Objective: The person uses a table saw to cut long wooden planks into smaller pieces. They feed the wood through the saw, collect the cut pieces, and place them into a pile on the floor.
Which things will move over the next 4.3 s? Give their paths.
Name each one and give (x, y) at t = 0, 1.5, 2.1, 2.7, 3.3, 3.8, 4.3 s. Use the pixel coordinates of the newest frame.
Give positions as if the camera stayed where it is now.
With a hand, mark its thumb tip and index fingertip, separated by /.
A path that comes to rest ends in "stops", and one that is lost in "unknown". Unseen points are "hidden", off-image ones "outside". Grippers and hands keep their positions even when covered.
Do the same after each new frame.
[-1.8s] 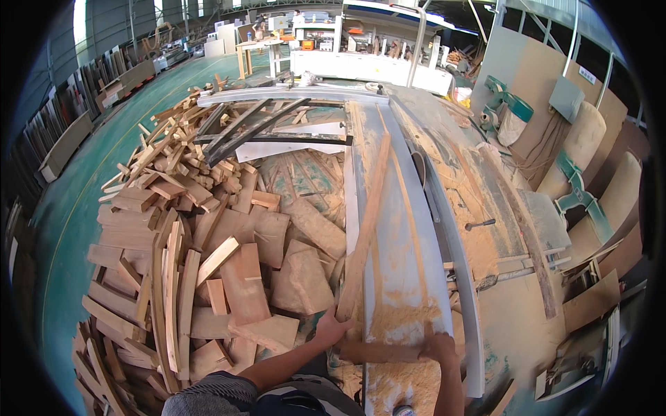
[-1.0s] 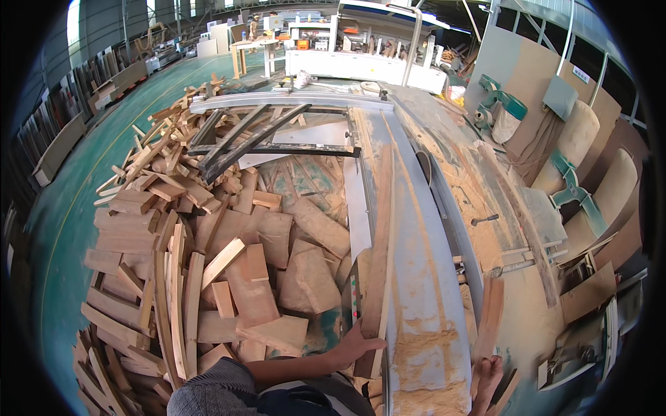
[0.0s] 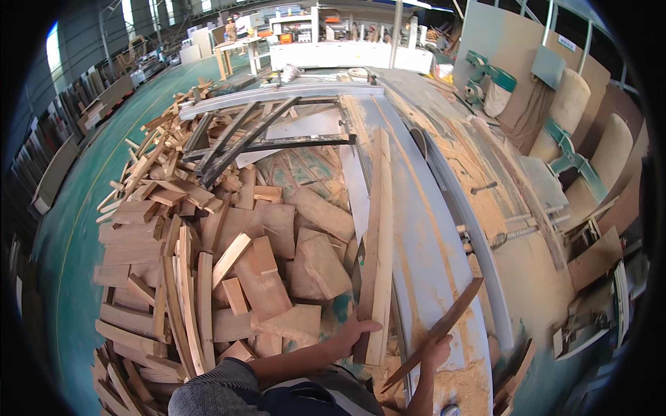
long wooden plank: (378, 244) (401, 269) (423, 267) (423, 256) (407, 245) (407, 239) (407, 245)
short flat wooden slat: (435, 333) outside outside outside hidden hidden hidden
left hand: (380, 326)/(380, 309) (386, 308)/(386, 303) (418, 316)/(419, 313) (421, 322)/(434, 316) (386, 261)/(375, 260) (395, 233)/(381, 247) (395, 242)/(379, 254)
right hand: (438, 339)/(443, 340) outside outside (440, 373)/(436, 366) (433, 356)/(437, 353) (443, 360)/(438, 361) (445, 367)/(439, 368)

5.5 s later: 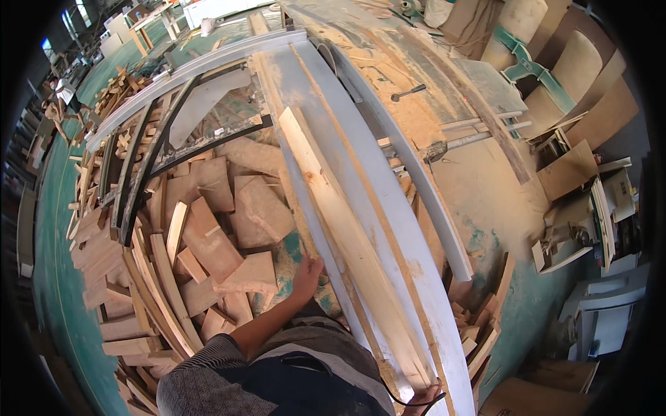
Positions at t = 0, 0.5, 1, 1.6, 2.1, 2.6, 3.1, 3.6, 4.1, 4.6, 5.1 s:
long wooden plank: (349, 239) (352, 253) (360, 250) (401, 185) (402, 173) (402, 166) (402, 166) (402, 164) stops
left hand: (322, 260)/(319, 264) (328, 246)/(332, 251) (357, 241)/(360, 241) (400, 165)/(390, 169) (389, 152)/(386, 152) (391, 147)/(385, 151) (389, 145)/(384, 148) (393, 147)/(385, 146) (384, 142)/(379, 140) (383, 132)/(378, 129) (378, 126)/(371, 123)
right hand: (433, 382)/(437, 377) (445, 390)/(448, 387) (444, 394)/(444, 392) (467, 336)/(458, 343) (470, 307)/(462, 323) (473, 305)/(457, 309) (473, 305)/(457, 309) (458, 312)/(459, 316) (458, 314)/(456, 321) (456, 321)/(467, 319) (457, 309)/(457, 320)

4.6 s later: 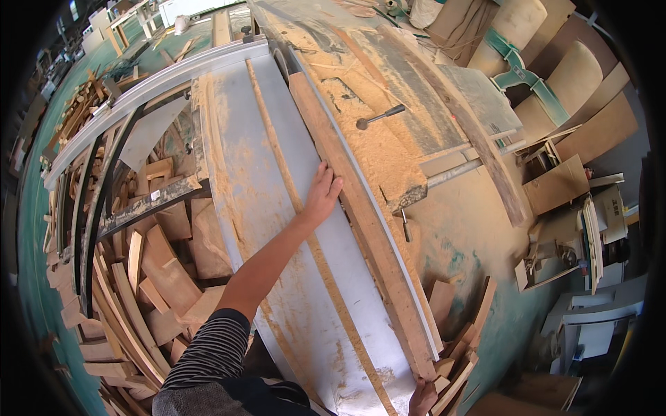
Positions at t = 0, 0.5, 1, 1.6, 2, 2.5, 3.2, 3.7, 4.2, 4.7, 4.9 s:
long wooden plank: (364, 213) (360, 215) (361, 213) (358, 212) (355, 208) (351, 203) (345, 195) (344, 190) stops
left hand: (341, 179)/(336, 171) (335, 170)/(328, 162) (332, 165)/(325, 156) (328, 161)/(323, 156) (326, 158)/(323, 155) (322, 153)/(320, 150) (317, 145)/(313, 140) (315, 138)/(311, 135) (313, 137)/(310, 134) stops
right hand: (419, 380)/(432, 375) (419, 374)/(420, 380) (420, 373)/(420, 382) (416, 369)/(417, 379) (414, 366)/(414, 374) (411, 364)/(411, 369) (408, 357)/(409, 360) (408, 352)/(410, 356) (409, 353)/(410, 353) stops

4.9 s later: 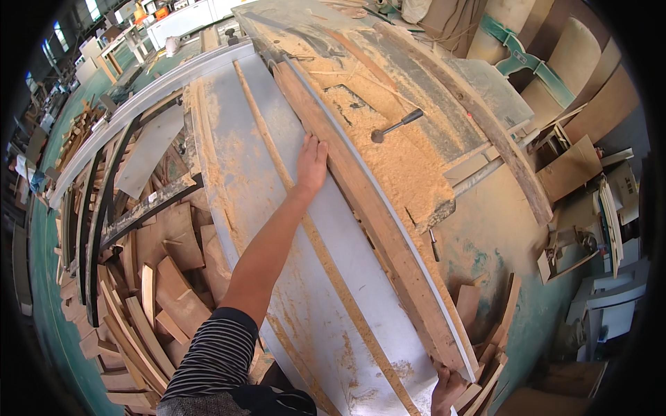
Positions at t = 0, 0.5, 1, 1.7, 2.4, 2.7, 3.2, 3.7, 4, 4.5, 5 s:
long wooden plank: (367, 201) (364, 196) (359, 189) (364, 191) (369, 200) (373, 199) (368, 198) (366, 202) stops
left hand: (324, 143)/(320, 140) (321, 138)/(317, 138) (317, 133)/(312, 130) (355, 182)/(339, 169) (300, 225)/(292, 215) (305, 203)/(305, 203) (372, 208)/(351, 189) (364, 199)/(347, 186) stops
right hand: (447, 367)/(445, 368) (443, 365)/(445, 366) (445, 359)/(443, 368) (441, 352)/(442, 359) (440, 349)/(440, 354) (442, 349)/(442, 353) (441, 352)/(439, 357) stops

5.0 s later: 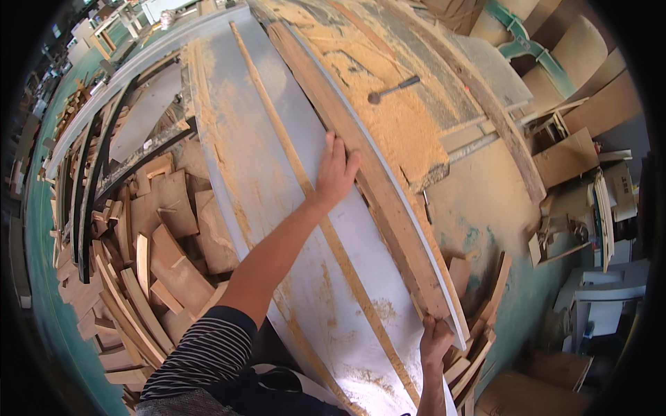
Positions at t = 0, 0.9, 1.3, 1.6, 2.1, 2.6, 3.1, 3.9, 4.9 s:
long wooden plank: (364, 159) (361, 156) (360, 153) (356, 151) (352, 148) (352, 145) (348, 145) (343, 136) (337, 124)
left hand: (359, 153)/(345, 145) (356, 147)/(344, 143) (352, 144)/(340, 137) (349, 141)/(337, 134) (345, 138)/(333, 130) (343, 134)/(331, 129) (338, 132)/(328, 128) (331, 123)/(318, 114) (325, 112)/(314, 105)
right hand: (430, 319)/(431, 326) (429, 315)/(429, 323) (426, 311)/(428, 320) (424, 309)/(426, 318) (420, 304)/(422, 315) (418, 301)/(420, 312) (413, 296)/(414, 307) (407, 284)/(409, 296) (401, 270)/(402, 281)

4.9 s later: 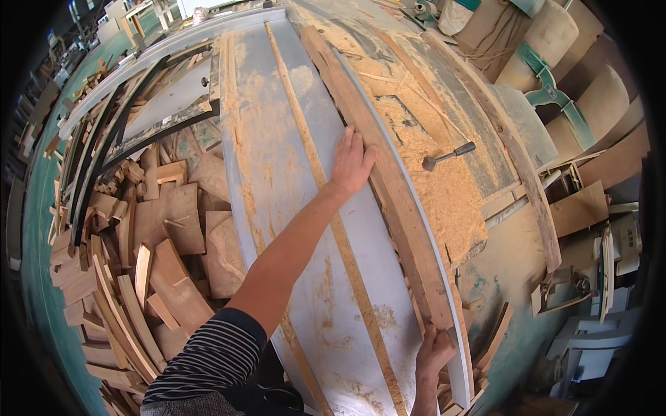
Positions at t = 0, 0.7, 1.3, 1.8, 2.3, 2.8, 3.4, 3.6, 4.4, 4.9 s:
long wooden plank: (387, 164) (390, 164) (389, 171) (388, 170) (394, 187) (388, 182) (391, 170) (385, 157) stops
silver sliding saw table: (322, 203) (322, 203) (322, 203) (322, 203) (322, 203) (322, 203) (322, 203) (310, 221) (312, 219) (310, 208)
left hand: (373, 149)/(360, 139) (398, 206)/(381, 186) (400, 213)/(382, 196) (400, 214)/(377, 186) (399, 213)/(379, 186) (397, 210)/(378, 188) (305, 240)/(288, 222) (270, 247)/(250, 234) (263, 229)/(248, 218) (258, 217)/(246, 213)
right hand: (434, 326)/(432, 337) (432, 317)/(431, 328) (425, 313)/(426, 328) (427, 316)/(429, 332) (428, 318)/(430, 335) (423, 317)/(426, 334) (429, 313)/(429, 326) stops

